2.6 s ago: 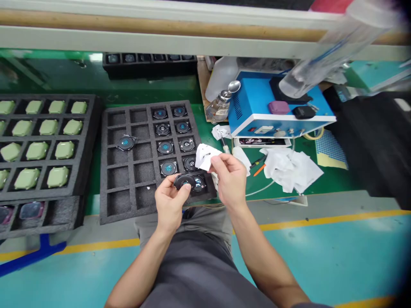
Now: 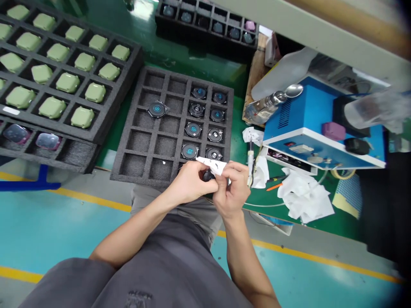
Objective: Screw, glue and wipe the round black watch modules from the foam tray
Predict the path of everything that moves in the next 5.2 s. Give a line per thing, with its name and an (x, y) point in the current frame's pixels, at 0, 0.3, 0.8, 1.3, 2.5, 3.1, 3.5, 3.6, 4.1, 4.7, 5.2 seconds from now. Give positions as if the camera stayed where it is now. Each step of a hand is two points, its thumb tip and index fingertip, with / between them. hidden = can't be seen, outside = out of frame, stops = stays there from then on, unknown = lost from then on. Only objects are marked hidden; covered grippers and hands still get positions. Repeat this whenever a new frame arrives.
round black watch module: (207, 175) (210, 175) (195, 163) (197, 157) (199, 160) (195, 164) (196, 166) (197, 168) (204, 172) (200, 168) (201, 171)
white wipe with black stains: (213, 165) (219, 163) (227, 161) (217, 162) (216, 172) (204, 146) (206, 148) (206, 149) (213, 157) (215, 160) (211, 158)
left hand: (215, 183)/(219, 182) (214, 184)/(217, 184) (202, 167)/(195, 155) (203, 160)/(194, 152) (206, 162)/(197, 152) (206, 168)/(205, 158) (205, 171)/(207, 161) (205, 171)/(208, 166) (207, 177)/(211, 170) (205, 171)/(209, 159) (202, 172)/(208, 165)
right hand: (220, 175)/(218, 178) (232, 168)/(233, 168) (238, 170)/(233, 175) (236, 160)/(229, 164) (228, 167)/(228, 170) (209, 167)/(203, 161) (209, 168)/(199, 164) (209, 167)/(199, 166) (224, 162)/(224, 164) (225, 168)/(222, 165) (218, 172)/(214, 171)

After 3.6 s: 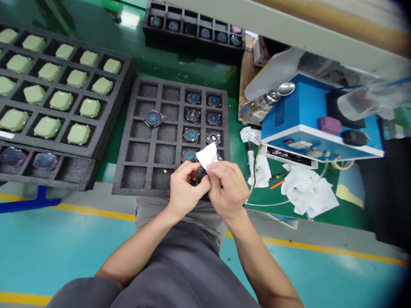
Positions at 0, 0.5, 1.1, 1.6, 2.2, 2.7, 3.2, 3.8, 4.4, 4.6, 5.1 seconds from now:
round black watch module: (200, 175) (208, 178) (203, 175) (204, 177) (202, 180) (205, 172) (207, 173) (206, 174) (204, 170) (199, 165) (198, 166)
white wipe with black stains: (207, 156) (215, 162) (216, 166) (213, 164) (212, 167) (234, 162) (219, 167) (215, 166) (216, 172) (221, 173) (239, 151)
left hand: (208, 177)/(210, 172) (211, 183)/(214, 176) (208, 177)/(211, 166) (206, 179)/(211, 171) (207, 181)/(206, 156) (210, 176)/(201, 154) (211, 176)/(211, 165) (211, 178)/(207, 169) (211, 174)/(198, 170) (205, 168)/(192, 160) (204, 169)/(197, 159)
right hand: (212, 174)/(202, 173) (227, 168)/(227, 170) (228, 173)/(225, 171) (222, 178)/(218, 178) (225, 178)/(220, 176) (255, 162)/(250, 161) (232, 172)/(226, 169) (228, 176)/(220, 173) (231, 176)/(223, 176) (238, 172)/(230, 174) (259, 145)/(251, 143)

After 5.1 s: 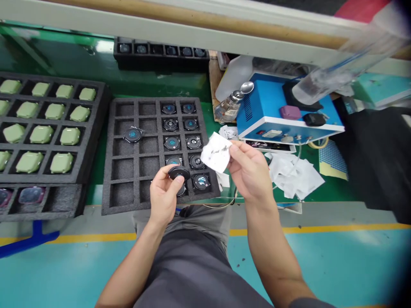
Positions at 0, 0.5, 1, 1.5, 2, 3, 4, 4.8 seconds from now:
round black watch module: (179, 174) (185, 173) (182, 182) (176, 173) (179, 169) (185, 175) (171, 172) (194, 180)
white wipe with black stains: (216, 152) (202, 159) (184, 169) (198, 152) stops
clean white wipe: (246, 163) (246, 163) (246, 163) (246, 163) (246, 163) (223, 176) (186, 168) (205, 192)
left hand: (184, 176)/(177, 167) (191, 178)/(183, 173) (193, 178)/(186, 179) (182, 175)/(171, 171) (187, 171)/(172, 167) (190, 177)/(181, 170) (176, 176)/(168, 169) (200, 184)/(193, 177)
right hand: (229, 145)/(223, 144) (217, 158)/(211, 158) (197, 180)/(191, 177) (242, 141)/(241, 136) (257, 162)/(254, 164) (232, 182)/(231, 164) (193, 180)/(191, 174) (211, 177)/(210, 175)

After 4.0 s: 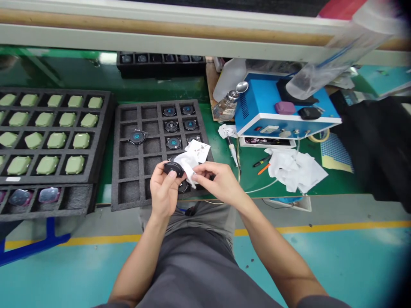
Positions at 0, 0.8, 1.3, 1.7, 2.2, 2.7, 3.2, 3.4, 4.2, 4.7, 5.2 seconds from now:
round black watch module: (173, 169) (195, 176) (191, 172) (191, 175) (190, 178) (191, 174) (191, 180) (196, 178) (190, 174) stops
clean white wipe: (187, 165) (205, 185) (202, 174) (196, 167) (198, 169) (199, 176) (203, 180) (202, 177) (203, 176) (202, 172) (194, 166)
left hand: (178, 171)/(171, 166) (201, 179)/(194, 172) (198, 175)/(192, 169) (200, 177)/(198, 170) (201, 179)/(195, 172) (199, 176)/(189, 176) (200, 180)/(193, 181) (199, 181)/(193, 183) (196, 176)/(186, 176) (194, 175)/(189, 167) (197, 174)/(188, 170)
right hand: (195, 176)/(193, 171) (210, 172)/(210, 170) (202, 171)/(201, 169) (199, 172)/(194, 173) (200, 176)/(188, 175) (203, 177)/(196, 175) (204, 173)/(202, 173) (201, 169)/(198, 172) (203, 164)/(200, 167) (201, 163)/(197, 166) (198, 169)/(192, 170)

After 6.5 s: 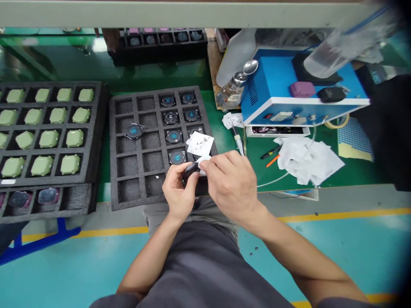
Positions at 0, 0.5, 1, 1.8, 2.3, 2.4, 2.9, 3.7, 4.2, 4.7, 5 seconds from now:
clean white wipe: (203, 163) (202, 157) (210, 170) (213, 166) (207, 166) (210, 165) (198, 170) (204, 167) (202, 164) stops
left hand: (198, 172)/(191, 165) (200, 173)/(193, 170) (201, 171)/(194, 169) (200, 173)/(192, 175) (196, 171)/(185, 171) (194, 172)/(183, 163) (202, 173)/(193, 175) (203, 175)/(192, 173) (204, 178)/(197, 173) (202, 177)/(194, 173) (197, 175)/(188, 173)
right hand: (208, 166)/(202, 168) (201, 169)/(194, 172) (216, 162)/(212, 166) (222, 155)/(217, 158) (211, 154)/(209, 158) (215, 153)/(213, 157) (202, 165)/(197, 167) (204, 169)/(199, 171) (200, 174)/(194, 175) (202, 172)/(192, 173) (199, 172)/(191, 171)

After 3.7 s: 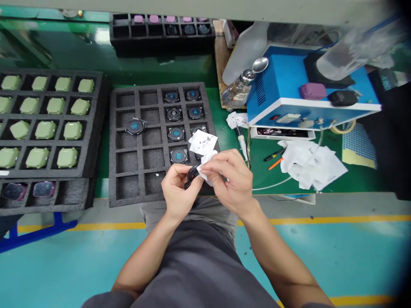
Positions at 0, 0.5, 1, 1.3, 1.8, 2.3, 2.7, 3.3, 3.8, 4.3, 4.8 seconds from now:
round black watch module: (193, 175) (192, 177) (191, 174) (188, 173) (183, 168) (192, 169) (191, 168) (188, 165) (187, 164) (190, 163) (186, 165)
clean white wipe: (206, 166) (203, 164) (201, 163) (200, 164) (194, 174) (209, 172) (205, 161) (257, 153) (238, 143) stops
small folded white wipe: (235, 170) (235, 170) (235, 170) (235, 170) (235, 170) (235, 170) (235, 170) (235, 170) (233, 167) (270, 124) (234, 142)
left hand: (205, 175)/(193, 173) (205, 178)/(198, 172) (203, 176)/(195, 172) (198, 175)/(188, 172) (189, 171)/(179, 172) (197, 171)/(192, 161) (198, 170)/(187, 166) (193, 170)/(181, 166) (195, 167)/(179, 163) (194, 166)/(186, 160) (194, 166)/(189, 156)
right hand: (206, 169)/(201, 170) (201, 173)/(195, 174) (203, 172)/(193, 172) (200, 171)/(192, 170) (201, 168)/(196, 169) (216, 161)/(213, 161) (201, 168)/(195, 169) (277, 141)/(270, 141) (229, 165)/(228, 163) (262, 119)/(258, 123) (246, 61)/(248, 74)

